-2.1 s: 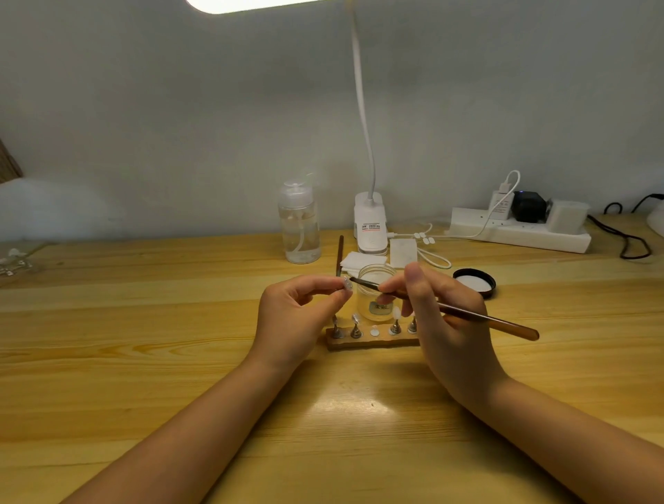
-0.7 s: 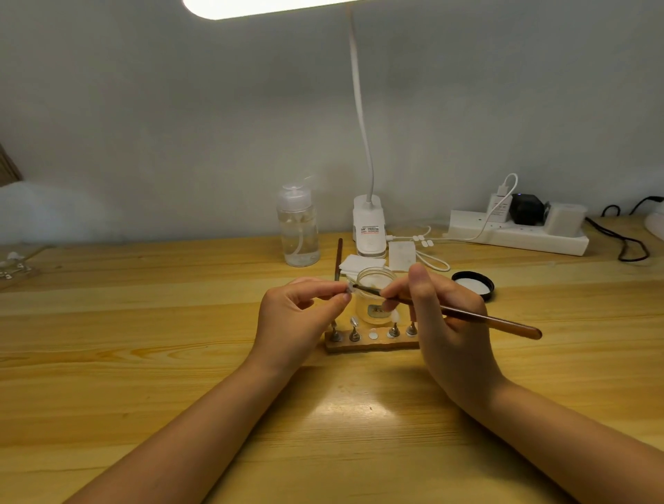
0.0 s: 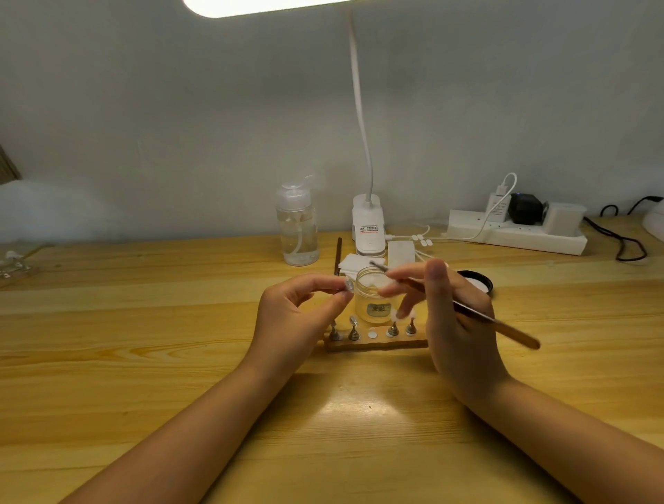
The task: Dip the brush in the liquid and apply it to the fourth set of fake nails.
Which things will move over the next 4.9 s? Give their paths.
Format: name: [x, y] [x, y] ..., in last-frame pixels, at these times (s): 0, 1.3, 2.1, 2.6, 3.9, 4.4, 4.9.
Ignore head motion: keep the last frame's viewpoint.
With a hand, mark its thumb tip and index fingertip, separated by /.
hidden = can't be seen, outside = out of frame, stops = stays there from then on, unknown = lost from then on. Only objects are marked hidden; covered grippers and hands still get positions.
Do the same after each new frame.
copper-handled nail brush: [456, 306] [421, 328] [432, 324] [431, 321] [395, 243] [441, 227] [471, 233]
fake nail on metal peg: [349, 286] [371, 326] [366, 328] stops
fake nail on metal peg: [393, 325] [393, 325] [387, 324] [383, 316] [351, 292] [349, 291] [346, 289]
left hand: [352, 292]/[357, 278] [374, 348]/[365, 311] [368, 346]/[359, 313] [388, 346]/[372, 303] [353, 299]/[359, 283] stops
right hand: [432, 265]/[387, 268] [367, 323]/[367, 309] [385, 316]/[383, 299] [380, 310]/[382, 292] [349, 251]/[375, 255] [403, 213]/[420, 231] [438, 201]/[423, 217]

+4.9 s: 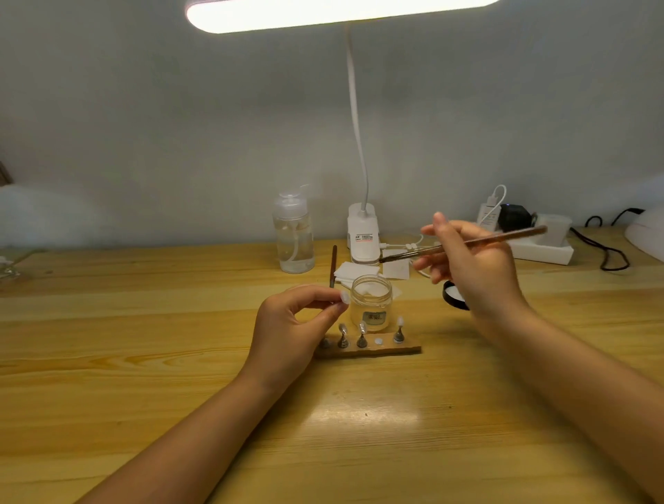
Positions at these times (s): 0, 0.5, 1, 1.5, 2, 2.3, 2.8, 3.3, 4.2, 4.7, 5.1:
copper-handled nail brush: [464, 244] [444, 320] [435, 325] [434, 326] [436, 327] [440, 329] [435, 323] [448, 318] [435, 323] [443, 327] [431, 325]
right hand: [433, 213]/[418, 228] [405, 279]/[380, 293] [397, 285]/[370, 298] [396, 285]/[370, 296] [396, 287]/[367, 302] [398, 288]/[370, 309] [401, 284]/[370, 299] [411, 271]/[383, 299] [392, 282]/[369, 298] [397, 283]/[373, 302] [388, 286]/[366, 301]

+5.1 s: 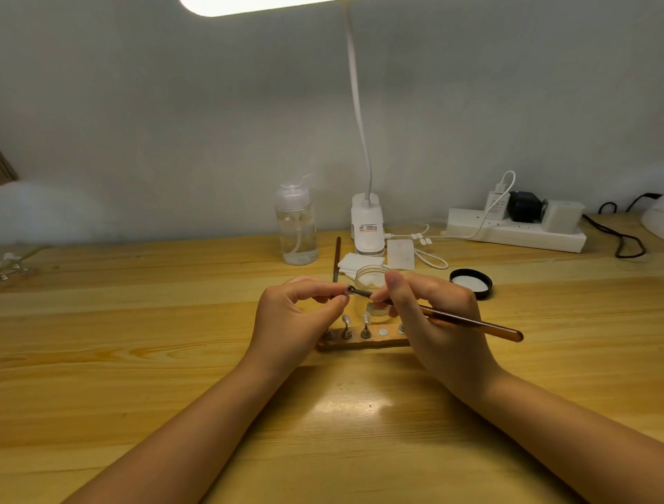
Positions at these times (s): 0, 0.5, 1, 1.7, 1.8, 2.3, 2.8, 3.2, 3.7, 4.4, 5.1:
right hand: [391, 274]/[369, 290] [392, 277]/[369, 290] [404, 271]/[381, 293] [396, 271]/[372, 284] [393, 274]/[368, 289] [394, 274]/[369, 285] [404, 269]/[379, 291] [396, 272]/[372, 290] [398, 271]/[371, 288] [397, 269]/[375, 286] [403, 267]/[374, 286]

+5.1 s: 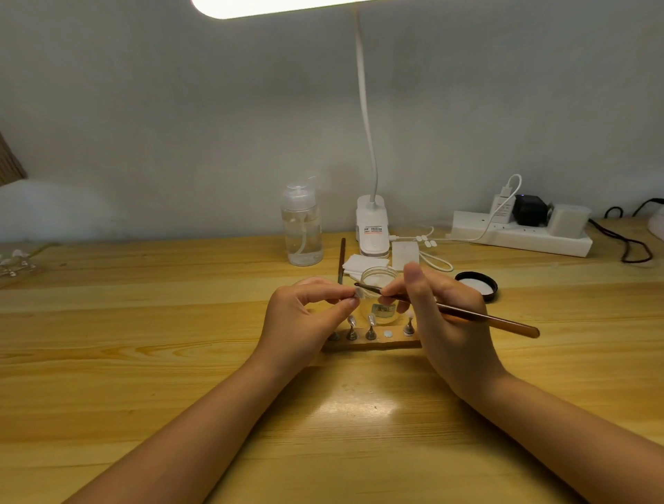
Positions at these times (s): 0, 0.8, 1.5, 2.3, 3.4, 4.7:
right hand: [410, 269]/[381, 288] [415, 266]/[387, 288] [408, 274]/[381, 289] [399, 281]/[376, 298] [401, 277]/[376, 290] [406, 265]/[384, 285]

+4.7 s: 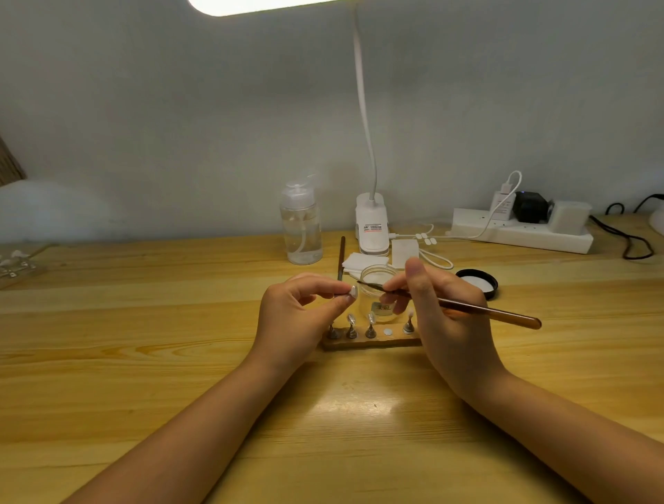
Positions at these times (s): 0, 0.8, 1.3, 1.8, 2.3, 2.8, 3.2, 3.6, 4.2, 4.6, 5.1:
copper-handled nail brush: [449, 303] [444, 309] [453, 310] [449, 307] [446, 302] [442, 308] [436, 309] [453, 308] [448, 310] [443, 315] [431, 311]
right hand: [404, 262]/[383, 283] [399, 268]/[375, 282] [413, 271]/[382, 297] [405, 267]/[380, 299] [411, 264]/[376, 288] [394, 270]/[374, 287] [387, 278]/[369, 283] [411, 270]/[382, 291] [409, 269]/[380, 291] [406, 269]/[377, 294] [392, 269]/[366, 282]

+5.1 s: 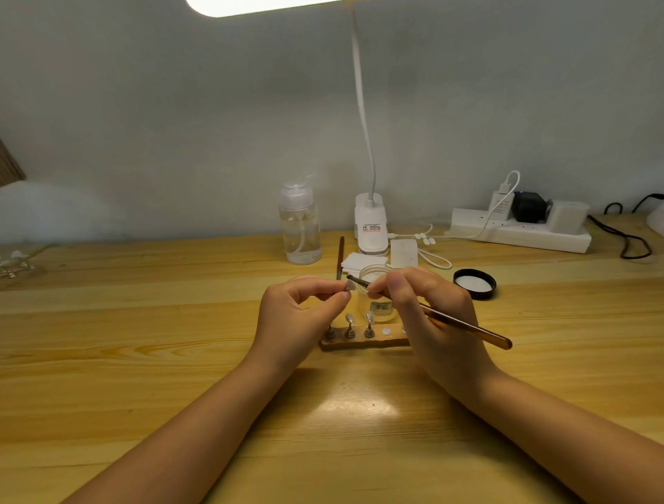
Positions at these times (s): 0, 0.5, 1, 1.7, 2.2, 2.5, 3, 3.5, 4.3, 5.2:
copper-handled nail brush: [430, 311] [440, 313] [452, 311] [452, 311] [456, 310] [441, 308] [439, 306] [445, 305] [445, 301] [437, 298]
fake nail on metal peg: [351, 286] [351, 287] [351, 288] [351, 289] [351, 289] [350, 289] [349, 289] [347, 288] [354, 288] [376, 294]
left hand: [348, 291]/[354, 279] [347, 294]/[352, 282] [351, 291]/[356, 278] [351, 293]/[357, 281] [352, 296]/[358, 282] [353, 296]/[356, 282] [350, 296]/[355, 283] [350, 294]/[351, 280] [357, 299]/[361, 284] [378, 318]/[380, 290]
right hand: [390, 269]/[365, 282] [408, 269]/[377, 290] [427, 266]/[388, 297] [421, 263]/[386, 290] [425, 261]/[383, 292] [414, 264]/[377, 285] [410, 262]/[379, 285] [415, 261]/[381, 283] [391, 270]/[383, 273] [371, 293]/[378, 265]

